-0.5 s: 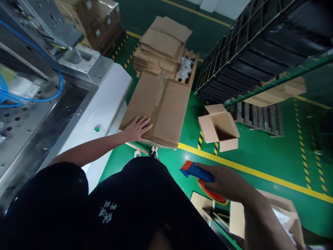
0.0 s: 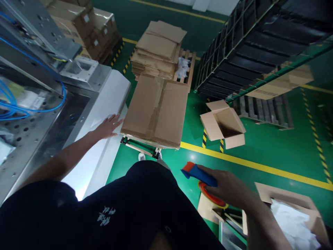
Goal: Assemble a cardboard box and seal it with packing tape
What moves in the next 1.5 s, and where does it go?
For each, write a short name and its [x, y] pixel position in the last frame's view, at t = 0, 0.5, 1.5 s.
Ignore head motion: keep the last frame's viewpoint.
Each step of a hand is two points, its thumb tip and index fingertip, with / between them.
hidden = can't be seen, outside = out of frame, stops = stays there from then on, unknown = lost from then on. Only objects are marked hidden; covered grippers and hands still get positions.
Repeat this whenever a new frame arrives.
blue and orange tape dispenser: [203, 181] [210, 170] [229, 166]
left hand: [117, 132]/[122, 119] [123, 134]/[123, 124] [167, 150]/[182, 134]
right hand: [204, 182]/[196, 166] [209, 171]/[201, 156] [231, 169]/[220, 154]

